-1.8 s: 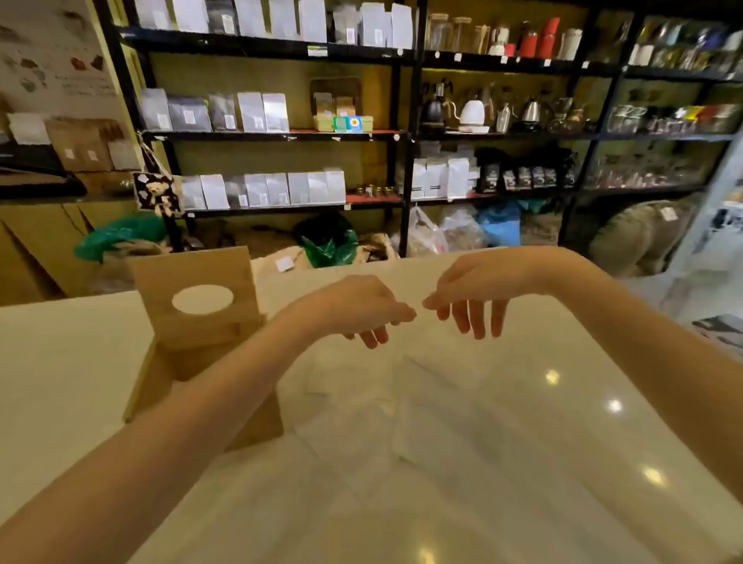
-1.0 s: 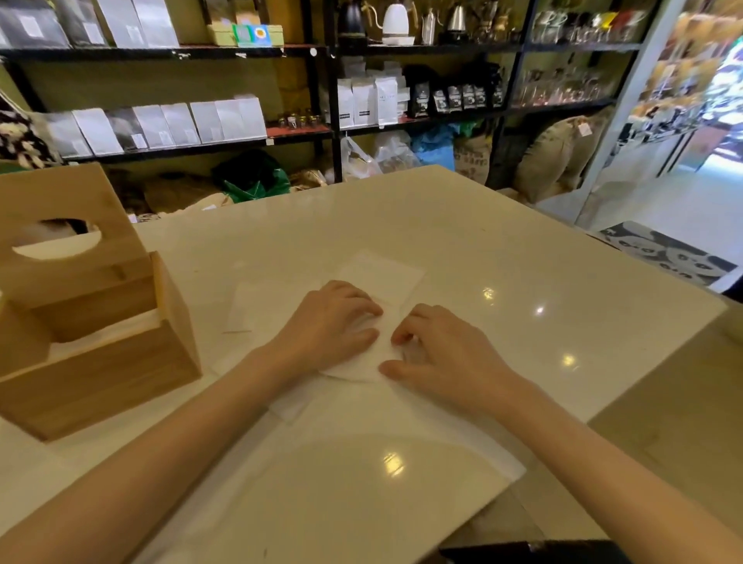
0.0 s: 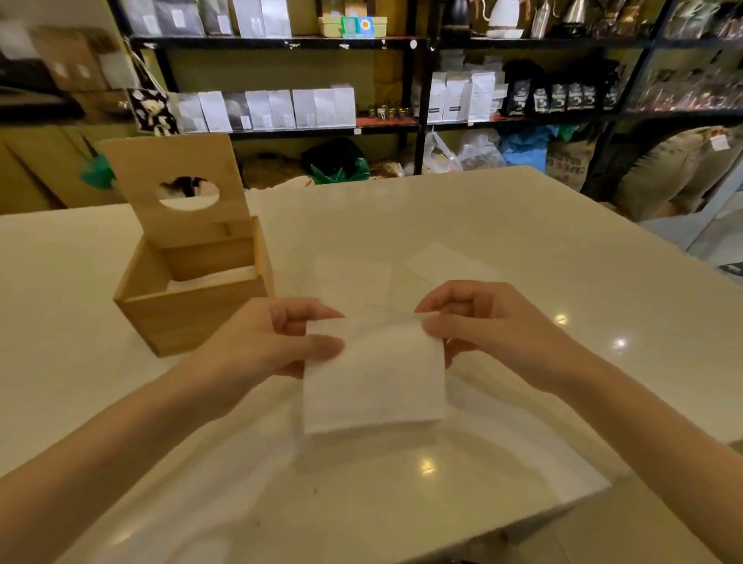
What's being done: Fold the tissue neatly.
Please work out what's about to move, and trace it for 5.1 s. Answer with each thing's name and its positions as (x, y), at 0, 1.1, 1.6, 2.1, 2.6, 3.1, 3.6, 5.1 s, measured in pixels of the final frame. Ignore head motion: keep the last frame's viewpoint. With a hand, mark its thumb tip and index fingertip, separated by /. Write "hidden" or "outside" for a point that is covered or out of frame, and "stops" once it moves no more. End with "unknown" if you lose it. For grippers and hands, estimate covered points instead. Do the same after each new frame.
white tissue: (375, 374) (368, 443) (368, 443) (368, 443) hidden hidden hidden hidden
white tissue: hidden (335, 350) (331, 336) (348, 326) (373, 437) (369, 432) (367, 439) (367, 439)
left hand: (344, 346)/(356, 325) (306, 356)/(321, 341) (308, 357)/(314, 345) (323, 288)/(334, 283) (340, 397)/(346, 402) (334, 390)/(337, 385) (332, 332)/(344, 321) (355, 306)/(354, 302)
right hand: (424, 324)/(416, 323) (334, 369)/(339, 371) (346, 344)/(338, 348) (371, 288)/(362, 277) (395, 390)/(434, 416) (402, 401)/(409, 400) (396, 358)/(387, 342) (387, 286)/(387, 294)

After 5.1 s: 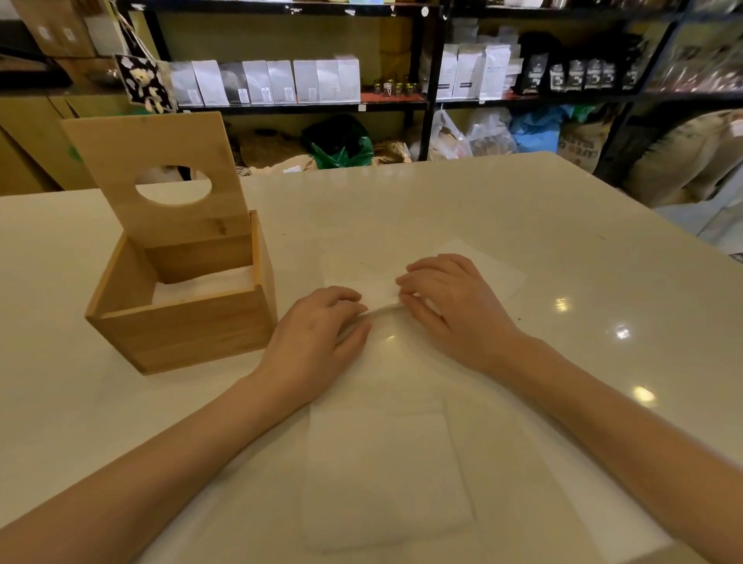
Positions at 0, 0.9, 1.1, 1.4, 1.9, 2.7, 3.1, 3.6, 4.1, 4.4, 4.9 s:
white tissue: (369, 283) (386, 471) (386, 476) (381, 467) (374, 460) (374, 460) (374, 460) (374, 460) hidden hidden hidden
white tissue: (490, 271) (490, 271) (490, 271) (490, 271) (490, 271) (478, 270) (472, 274) (461, 314) (380, 458) (381, 462) (382, 472)
left hand: (370, 319)/(368, 311) (343, 434)/(372, 450) (339, 428)/(367, 448) (330, 417)/(352, 431) (349, 384)/(360, 342) (442, 290)/(440, 272) (448, 295)/(440, 282) (429, 261)/(443, 273) (348, 408)/(357, 433) (343, 413)/(358, 419) (337, 423)/(340, 393)
right hand: (407, 295)/(405, 301) (436, 409)/(429, 416) (428, 411)/(421, 417) (422, 398)/(415, 407) (431, 382)/(427, 373) (497, 309)/(488, 313) (505, 289)/(493, 292) (507, 263)/(484, 277) (409, 411)/(410, 426) (408, 415)/(411, 430) (416, 414)/(410, 368)

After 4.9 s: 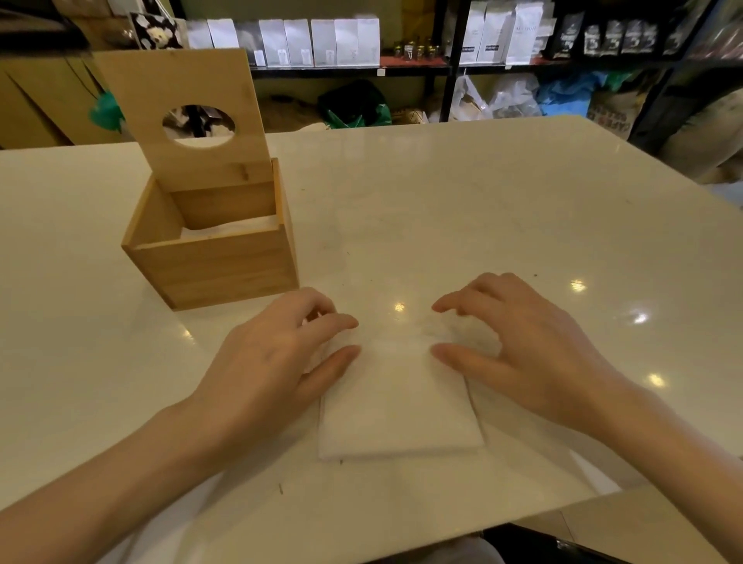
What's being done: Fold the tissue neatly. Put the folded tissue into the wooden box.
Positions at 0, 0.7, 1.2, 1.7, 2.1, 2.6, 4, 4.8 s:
white tissue: (398, 398) (395, 397) (278, 230) (206, 203) (222, 213) (234, 226) (234, 228) (230, 218)
left hand: (357, 349)/(359, 330) (372, 354)/(370, 348) (241, 218)/(234, 169) (167, 173)/(159, 156) (178, 175)/(147, 130) (184, 186)/(179, 192) (227, 226)/(249, 233) (226, 208)/(239, 259)
right hand: (432, 347)/(427, 309) (427, 360)/(418, 354) (317, 205)/(298, 168) (236, 162)/(246, 173) (253, 173)/(259, 176) (279, 184)/(278, 197) (257, 209)/(276, 224) (241, 215)/(273, 239)

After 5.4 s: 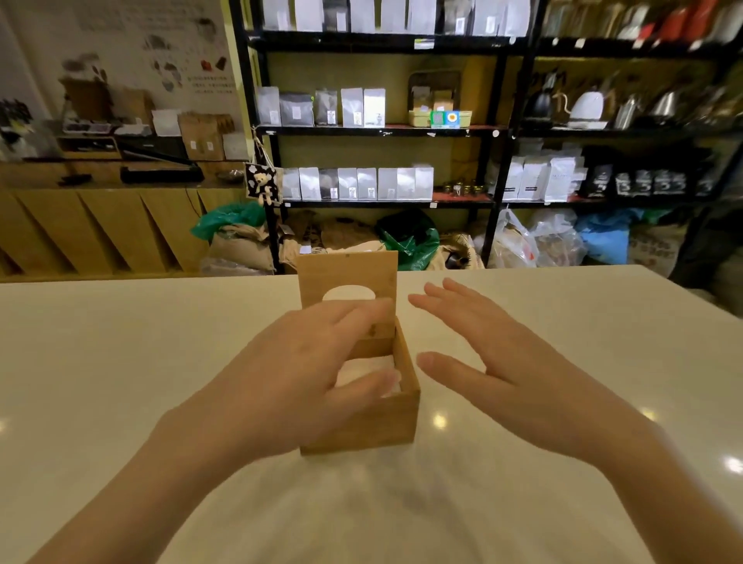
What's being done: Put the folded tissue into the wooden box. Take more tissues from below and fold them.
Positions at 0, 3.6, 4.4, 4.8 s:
left hand: (414, 369)/(423, 284) outside outside outside
right hand: (409, 347)/(396, 277) outside outside outside/(503, 554)

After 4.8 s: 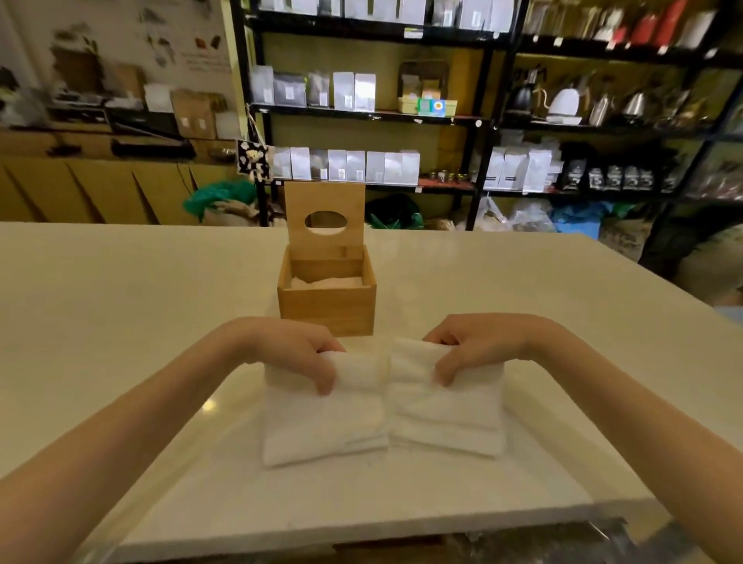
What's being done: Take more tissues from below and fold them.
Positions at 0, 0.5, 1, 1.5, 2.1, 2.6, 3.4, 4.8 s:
stack of white tissues: (325, 409) (320, 370) (321, 390) stops
stack of white tissues: (446, 398) (415, 367) (416, 366) (416, 370) (417, 368) (420, 369) (421, 372) (312, 346)
left hand: (336, 389)/(348, 391) (330, 360)/(347, 332) (404, 344)/(416, 329) (416, 380)/(422, 356) (402, 388)/(402, 393) (409, 342)/(420, 320) (413, 373)/(413, 345) (286, 344)/(284, 354)
right hand: (434, 377)/(421, 377) (407, 357)/(392, 336) (422, 335)/(410, 329) (430, 372)/(419, 374) (431, 383)/(426, 384) (437, 329)/(414, 315) (431, 363)/(435, 351) (337, 335)/(348, 343)

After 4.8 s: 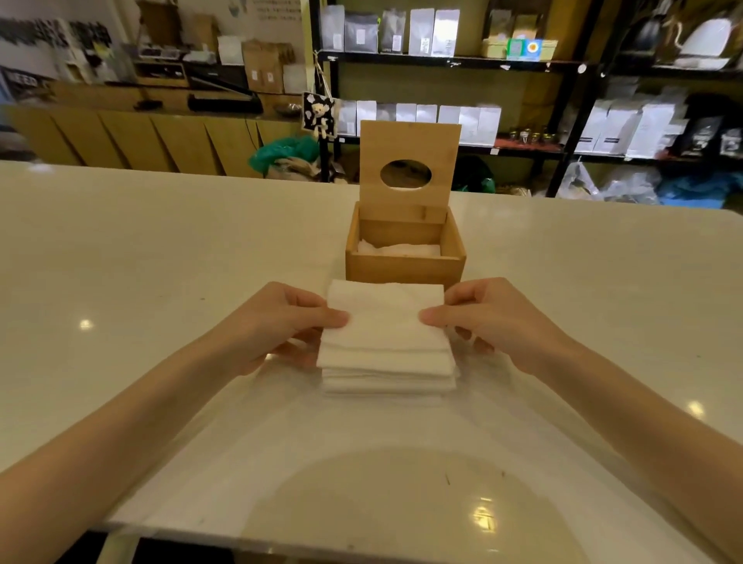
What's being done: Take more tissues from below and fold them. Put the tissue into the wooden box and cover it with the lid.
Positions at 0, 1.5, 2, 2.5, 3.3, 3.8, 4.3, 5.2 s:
stack of white tissues: (387, 328) (416, 284) (424, 162) (408, 206) (401, 234) (395, 247) (398, 238) (402, 260)
left hand: (352, 319)/(349, 332) (375, 309)/(381, 292) (391, 162)/(384, 182) (382, 205)/(370, 209) (385, 232)/(366, 246) (381, 247)/(357, 245) (383, 224)/(377, 218) (378, 277)/(366, 253)
right hand: (415, 315)/(426, 326) (443, 317)/(439, 268) (455, 163)/(450, 182) (430, 207)/(441, 211) (425, 234)/(432, 248) (426, 251)/(439, 259) (424, 223)/(429, 215) (424, 284)/(433, 265)

